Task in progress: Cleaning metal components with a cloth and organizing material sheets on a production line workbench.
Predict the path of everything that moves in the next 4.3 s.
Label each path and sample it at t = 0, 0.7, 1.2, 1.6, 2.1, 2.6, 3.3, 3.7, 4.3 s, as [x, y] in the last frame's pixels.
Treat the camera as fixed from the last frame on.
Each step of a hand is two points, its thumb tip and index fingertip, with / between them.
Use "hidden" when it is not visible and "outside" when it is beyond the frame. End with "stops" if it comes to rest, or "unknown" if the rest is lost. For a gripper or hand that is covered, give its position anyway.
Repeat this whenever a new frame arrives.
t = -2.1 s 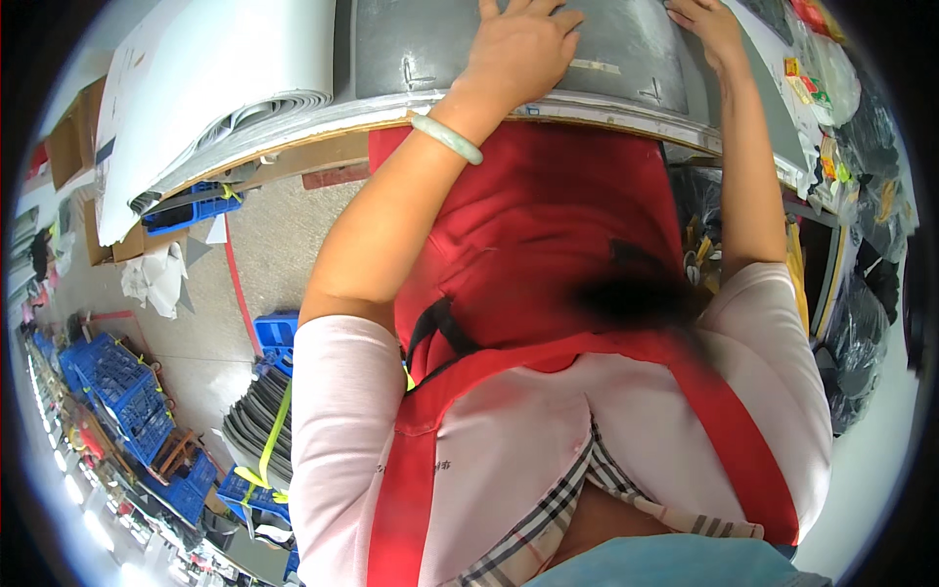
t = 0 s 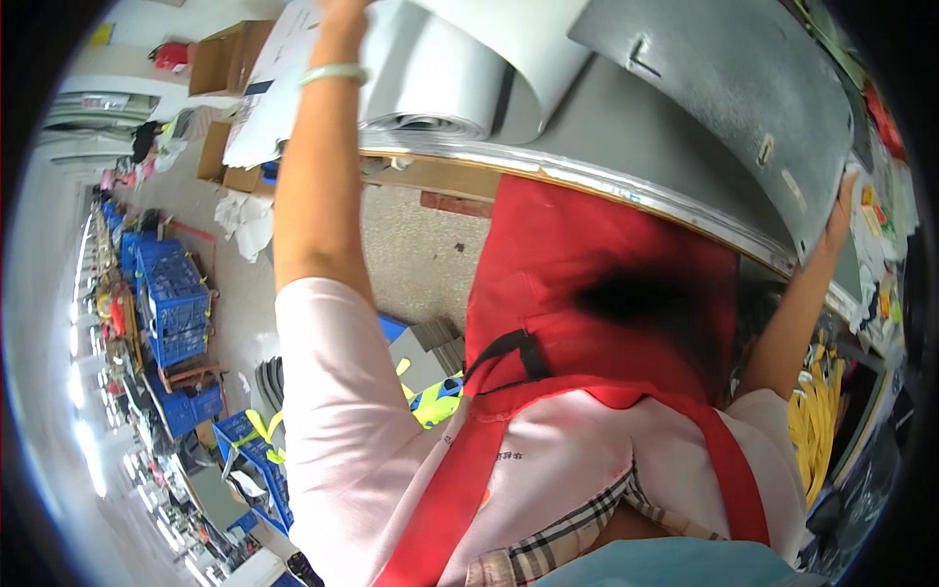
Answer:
gray slotted template plate: [734, 85] [641, 112] [645, 131] [642, 139] [638, 140] [644, 129] [621, 98] stops
small white chalk piece: [852, 169] [758, 103] hidden hidden hidden hidden [747, 158] [724, 196] [742, 197]
gray sheet with white backing: [506, 37] [373, 67] [413, 59] stops
left hand: outside [247, 122]/[229, 125] [572, 157]/[568, 131] [564, 158]/[561, 137] [561, 157]/[560, 141] [559, 160]/[557, 142] [665, 141]/[665, 130] [669, 136]/[674, 120] [670, 133]/[674, 117]
right hand: [849, 170]/[828, 147] [764, 108]/[759, 104] [751, 106]/[755, 117] [749, 105]/[752, 114] [747, 107]/[750, 114] [742, 104]/[747, 112] [751, 139]/[746, 140] [726, 195]/[731, 189] [739, 195]/[743, 195]

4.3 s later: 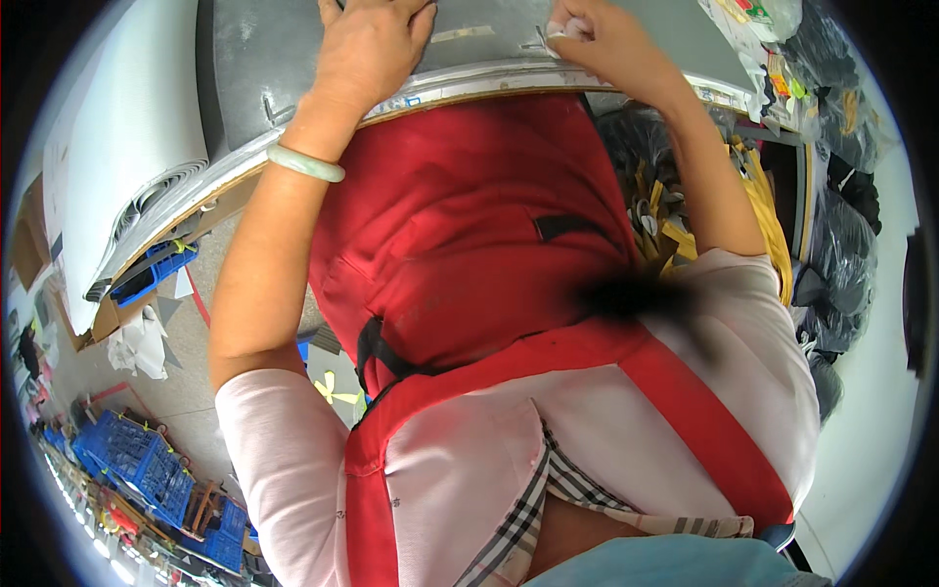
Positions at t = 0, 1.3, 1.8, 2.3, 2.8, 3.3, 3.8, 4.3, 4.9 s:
small white chalk piece: [559, 35] outside outside outside outside [273, 78] [266, 111] outside hidden
left hand: [430, 9]/outside [430, 20]/outside [441, 24]/outside [450, 21]/outside [455, 18]/outside [446, 16]/outside [460, 23]/outside [462, 4]/outside [431, 7]/outside
right hand: [554, 35]/[560, 33] outside outside outside outside [277, 86]/[287, 75] [274, 99]/[278, 77] outside outside

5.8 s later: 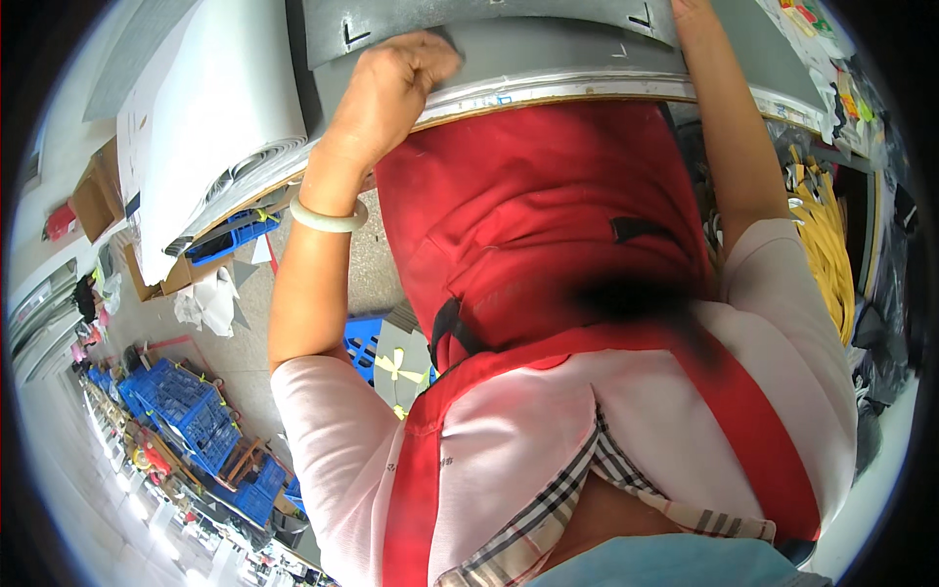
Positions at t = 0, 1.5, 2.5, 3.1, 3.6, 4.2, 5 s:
gray slotted template plate: [491, 7] [456, 25] [429, 21] [414, 24] [419, 18] stops
gray sheet with white backing: [543, 47] [533, 53] [555, 49] [555, 50] [565, 49] [579, 53] [586, 52]
left hand: [457, 79]/[455, 62] [448, 84]/[451, 68] [511, 66]/[507, 52] [507, 66]/[504, 58] [525, 67]/[508, 51] [558, 62]/[541, 48] [558, 60]/[539, 47]

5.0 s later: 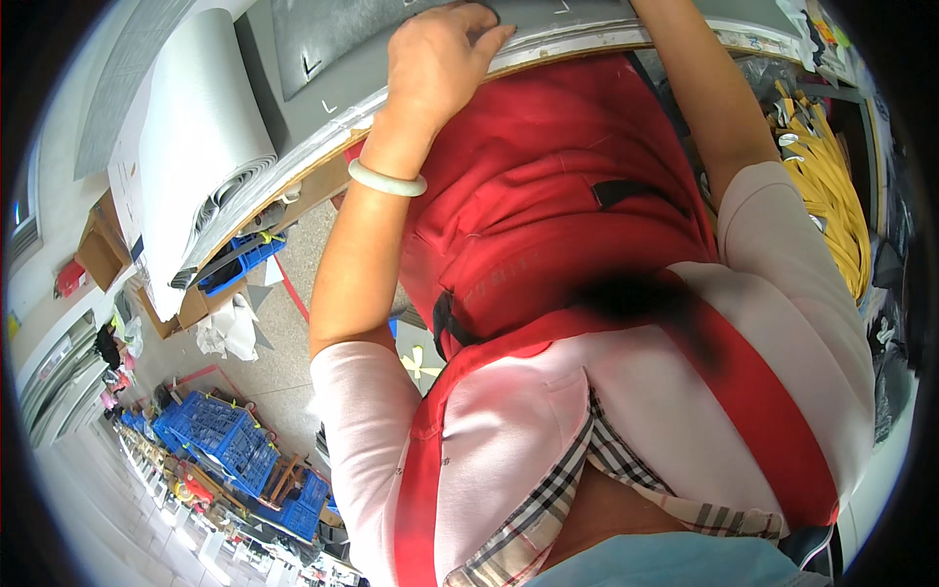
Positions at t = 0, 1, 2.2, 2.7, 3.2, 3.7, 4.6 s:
gray slotted template plate: [352, 18] outside outside outside [440, 9] [433, 21] [424, 12]
gray sheet with white backing: [528, 15] [346, 96] [232, 121] [192, 131] stops
left hand: [505, 30]/[484, 22] outside [172, 255]/[180, 268] [200, 134]/[199, 119] [368, 105]/[347, 89] [361, 108]/[342, 100] [361, 108]/[343, 103]

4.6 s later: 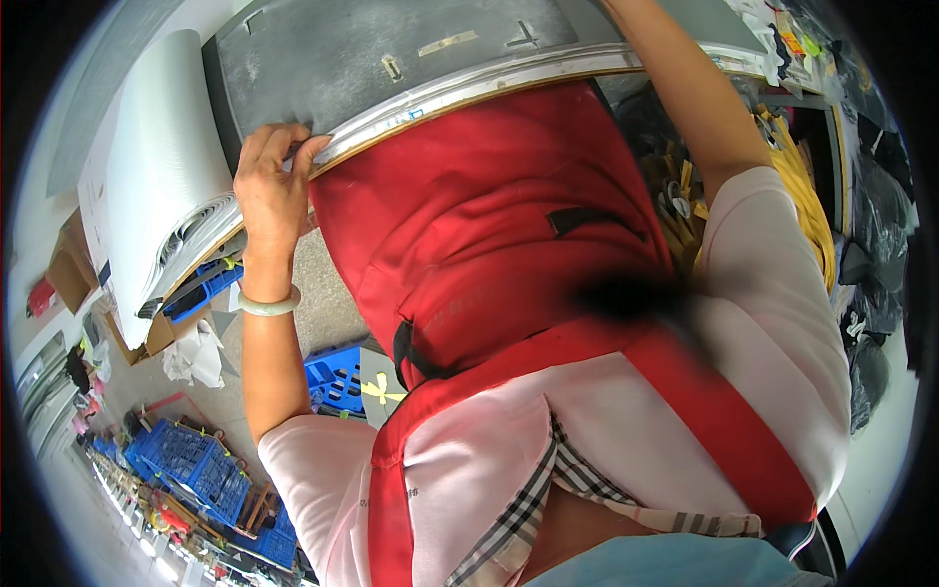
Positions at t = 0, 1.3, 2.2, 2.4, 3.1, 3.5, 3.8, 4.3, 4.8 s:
small white chalk piece: hidden [530, 30] outside outside outside outside [258, 9] [275, 10] [293, 66]
left hand: [321, 141]/[303, 136] [420, 23]/[419, 2] [417, 24]/[414, 4] [425, 34]/[427, 8] [427, 29]/[428, 6] [434, 27]/[434, 2] [440, 29]/outside [442, 27]/[437, 1] [452, 39]/[446, 20]
right hand: outside [537, 32]/[538, 25] outside outside outside outside [256, 10]/[267, 3] [264, 2]/[270, 2] [283, 59]/[297, 60]

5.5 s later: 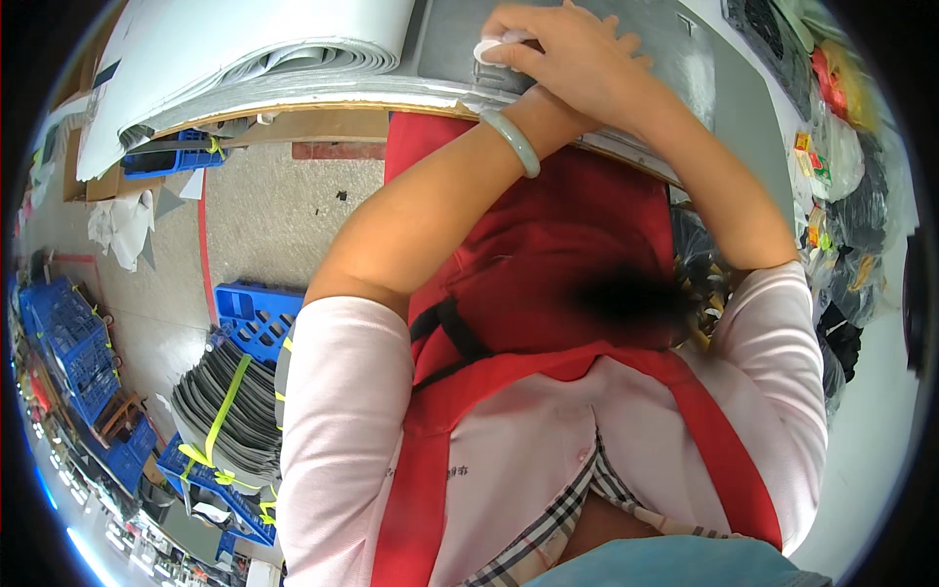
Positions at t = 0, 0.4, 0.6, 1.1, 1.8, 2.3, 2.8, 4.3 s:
gray slotted template plate: [587, 26] [587, 26] [587, 26] [587, 26] [624, 56] [623, 44] [658, 27] [572, 58]
small white chalk piece: [487, 51] [485, 64] [671, 16] [689, 43] hidden hidden [773, 119] hidden
gray sheet with white backing: [748, 110] [748, 110] [748, 110] [748, 110] [618, 113] [460, 79] outside outside
left hand: [625, 85]/[629, 54] [638, 91]/[644, 60] [639, 78]/[642, 54] [627, 76]/[635, 55] [575, 107]/[578, 85] [692, 115]/[706, 104] unknown
right hand: [489, 51]/[499, 43] [509, 53]/[520, 47] [670, 24]/[670, 24] [701, 49]/[696, 49] [800, 72]/[792, 53] [794, 88]/[779, 67] [767, 114]/[742, 91] [702, 52]/[700, 60]

